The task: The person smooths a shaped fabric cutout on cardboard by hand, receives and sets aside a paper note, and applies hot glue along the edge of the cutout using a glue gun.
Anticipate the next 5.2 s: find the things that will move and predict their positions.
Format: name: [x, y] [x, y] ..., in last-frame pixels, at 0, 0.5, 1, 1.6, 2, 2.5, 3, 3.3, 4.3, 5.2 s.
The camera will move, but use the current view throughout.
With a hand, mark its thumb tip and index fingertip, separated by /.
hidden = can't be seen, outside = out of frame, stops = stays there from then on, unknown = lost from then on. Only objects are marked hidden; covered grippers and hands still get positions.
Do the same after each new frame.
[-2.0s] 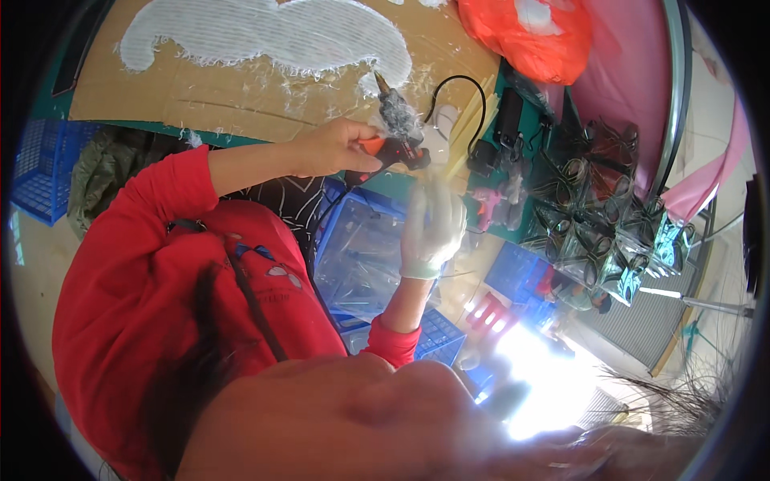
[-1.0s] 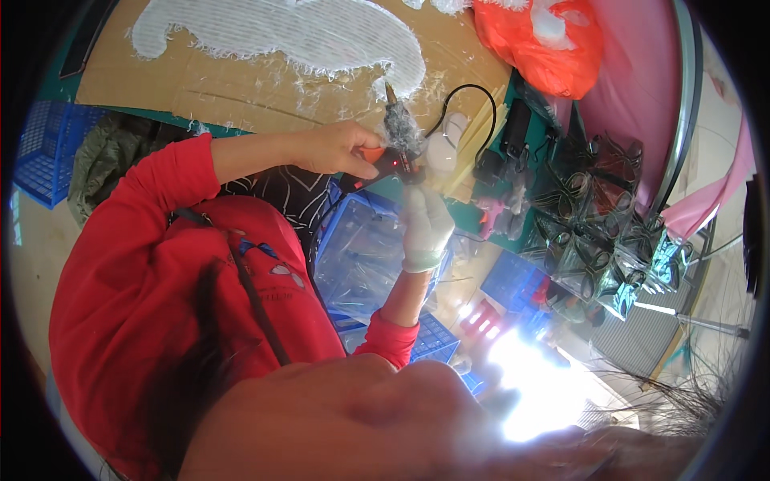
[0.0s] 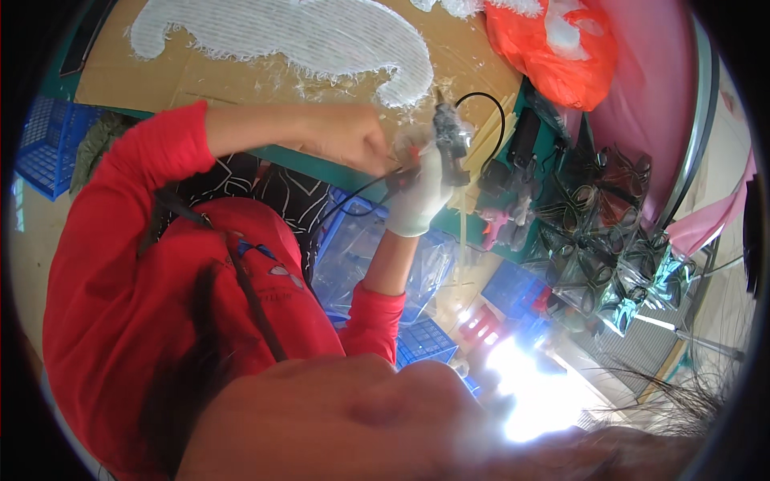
black hot glue gun with orange trigger: [451, 139] [427, 118] [422, 114] [420, 115] [420, 116] [416, 122] [413, 126] [416, 126] [414, 133] [421, 134]
translucent glue stick: [463, 234] [471, 213] [470, 207] [468, 207] [466, 209] [462, 215] [463, 219] [461, 218] [460, 224] [458, 226]
left hand: [377, 163]/[381, 155] [400, 63]/[405, 59] [387, 68]/[396, 63] [387, 69]/[396, 64] [386, 68]/[395, 63] [386, 69]/[397, 64] [386, 69]/[396, 63] [390, 68]/[395, 63] [392, 67]/[396, 62] [398, 79]/[394, 64]
right hand: [434, 145]/[431, 138] [409, 124]/[412, 117] [403, 119]/[408, 114] [401, 121]/[405, 117] [400, 122]/[405, 120] [397, 127]/[405, 127] [395, 132]/[403, 131] [394, 131]/[400, 132] [397, 140]/[402, 137] [406, 139]/[408, 138]

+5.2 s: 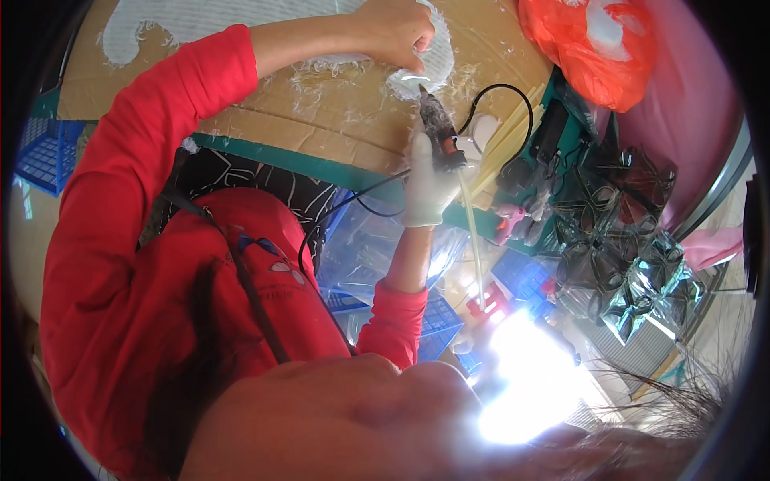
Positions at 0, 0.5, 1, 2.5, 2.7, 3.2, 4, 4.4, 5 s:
black hot glue gun with orange trigger: [438, 129] [428, 131] [426, 130] [453, 150] [453, 152] [447, 147] stops
translucent glue stick: [472, 233] [466, 234] [463, 235] [474, 253] [474, 253] [469, 251] stops
left hand: [415, 64]/[411, 46] [411, 63]/[411, 47] [414, 65]/[412, 46] [377, 90]/[415, 58] [382, 85]/[414, 55] [406, 73]/[426, 52] [386, 64]/[438, 41] [373, 69]/[432, 47] [436, 45]/[458, 10]
right hand: [421, 134]/[423, 131] [410, 136]/[417, 137] [408, 135]/[415, 135] [435, 151]/[430, 149] [437, 154]/[433, 151] [428, 150]/[428, 142] [426, 151]/[424, 147] [428, 150]/[426, 147] [427, 149]/[431, 141]

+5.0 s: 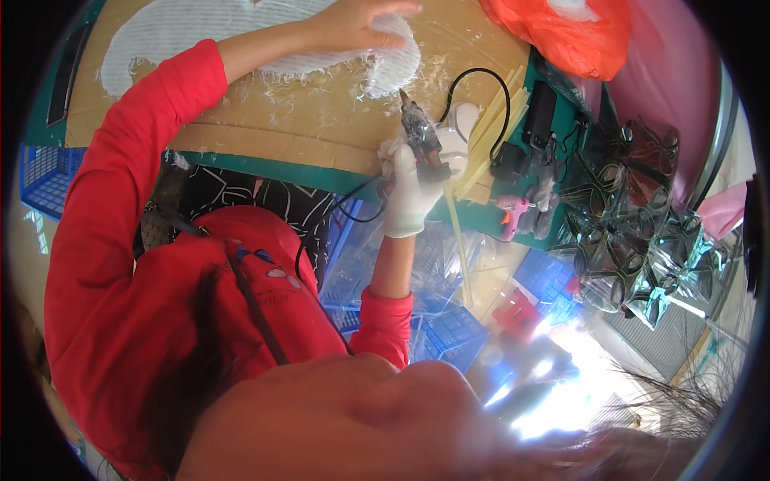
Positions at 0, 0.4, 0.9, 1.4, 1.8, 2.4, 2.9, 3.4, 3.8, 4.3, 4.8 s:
black hot glue gun with orange trigger: [420, 133] [441, 110] [430, 97] [417, 108] [394, 105] [381, 105] stops
translucent glue stick: [460, 239] [452, 222] [405, 197] [365, 188] [327, 167] stops
left hand: [399, 43]/[415, 7] [362, 34]/[372, 17] [357, 46]/[363, 33] [359, 46]/[363, 33] [359, 45]/[363, 33] [365, 48]/[364, 41] stops
right hand: [404, 143]/[411, 137] [419, 121]/[437, 121] [421, 116]/[444, 106] [409, 129]/[440, 108] [426, 109]/[448, 83] [419, 75]/[440, 48] [417, 76]/[432, 49] [423, 73]/[438, 51] [433, 49]/[445, 29] [422, 30]/[428, 7] [408, 24]/outside

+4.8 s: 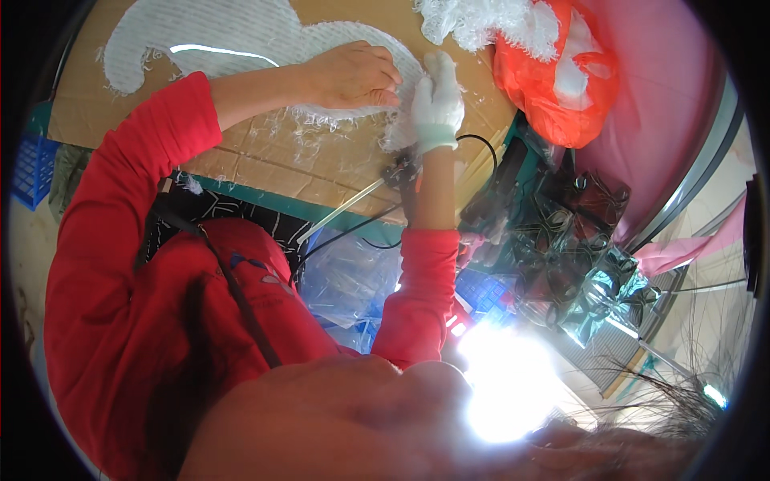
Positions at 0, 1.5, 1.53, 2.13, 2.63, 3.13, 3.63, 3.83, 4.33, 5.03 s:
black hot glue gun with orange trigger: [403, 167] [403, 167] [403, 167] [403, 167] [410, 161] [440, 195] [466, 193] [468, 197] [455, 180] [451, 174]
translucent glue stick: [339, 209] [339, 209] [339, 209] [339, 209] [339, 209] [368, 232] [481, 266] [475, 273] [457, 252] [449, 233]
left hand: [391, 103]/[387, 90] [388, 100]/[386, 87] [387, 100]/[386, 87] [395, 109]/[383, 89] [396, 105]/[384, 82] [398, 104]/[374, 89] [398, 100]/[383, 86] [400, 106]/[385, 89] [400, 99]/[387, 84] [414, 89]/[407, 76]
right hand: [428, 80]/[435, 55] [443, 99]/[446, 80] [446, 100]/[451, 80] [416, 177]/[436, 162] [393, 182]/[415, 164] [422, 191]/[445, 170] [452, 193]/[455, 160] [448, 187]/[449, 163] [441, 168]/[442, 145] [442, 167]/[445, 130]

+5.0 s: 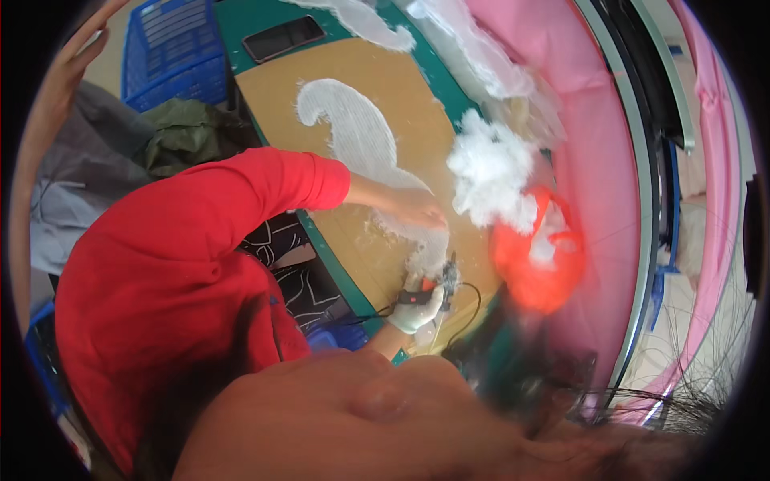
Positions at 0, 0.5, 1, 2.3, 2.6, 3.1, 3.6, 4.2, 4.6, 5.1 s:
black hot glue gun with orange trigger: [449, 284] [445, 282] [439, 277] [431, 270] [430, 269] [430, 270] [433, 270] [436, 272] [438, 268] [443, 275]
translucent glue stick: [436, 334] [431, 330] [430, 335] [422, 327] [421, 327] [420, 328] [422, 329] [427, 330] stops
pink paper note: hidden hidden hidden hidden hidden [656, 205] [647, 203] [633, 200] [559, 182] [500, 109]
left hand: [438, 231]/[434, 226] [398, 199]/[398, 197] [410, 170]/[407, 170] [652, 196]/[650, 184] [642, 188]/[653, 183] [660, 193]/[660, 186] [673, 190]/[670, 183] [629, 186]/[635, 177] [545, 170]/[549, 154] [476, 104]/[475, 86]
right hand: [440, 290]/[447, 269] [439, 286]/[441, 266] [435, 280]/[437, 269] [424, 283]/[423, 272] [424, 282]/[423, 271] [424, 281]/[423, 270] [425, 281]/[424, 270] [431, 283]/[431, 268] [434, 279]/[432, 264] [438, 285]/[440, 268]

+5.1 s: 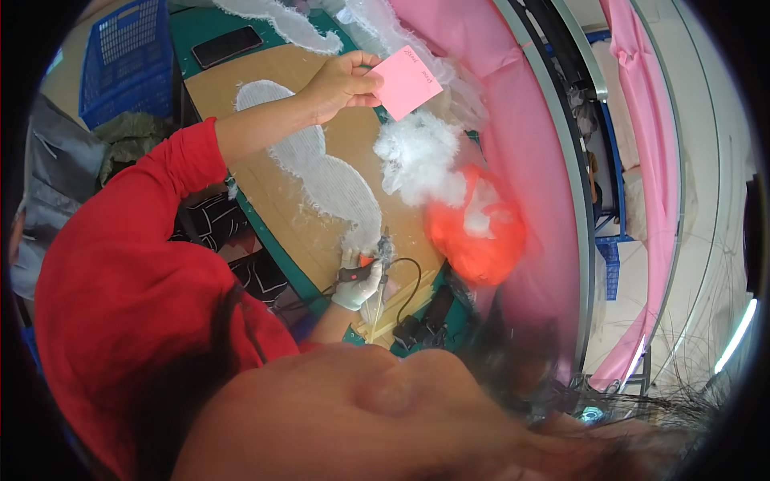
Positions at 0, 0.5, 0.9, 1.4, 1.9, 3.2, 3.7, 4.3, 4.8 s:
translucent glue stick: [378, 309] [379, 311] [380, 311] [381, 310] [379, 312] [371, 311] [375, 312] [373, 317] [394, 336]
pink paper note: [405, 83] [368, 52] [367, 55] [366, 56] [365, 57] [592, 146] hidden hidden hidden
left hand: [382, 80]/[384, 68] [342, 52]/[347, 39] [342, 54]/[346, 39] [341, 52]/[343, 40] [339, 57]/[342, 41] [593, 130]/[591, 131] unknown
right hand: [379, 264]/[380, 249] [385, 265]/[383, 252] [385, 268]/[382, 255] [384, 268]/[381, 255] [382, 265]/[389, 254] [372, 265]/[374, 248] [371, 268]/[369, 258] [371, 272]/[372, 262] [378, 271]/[376, 273]

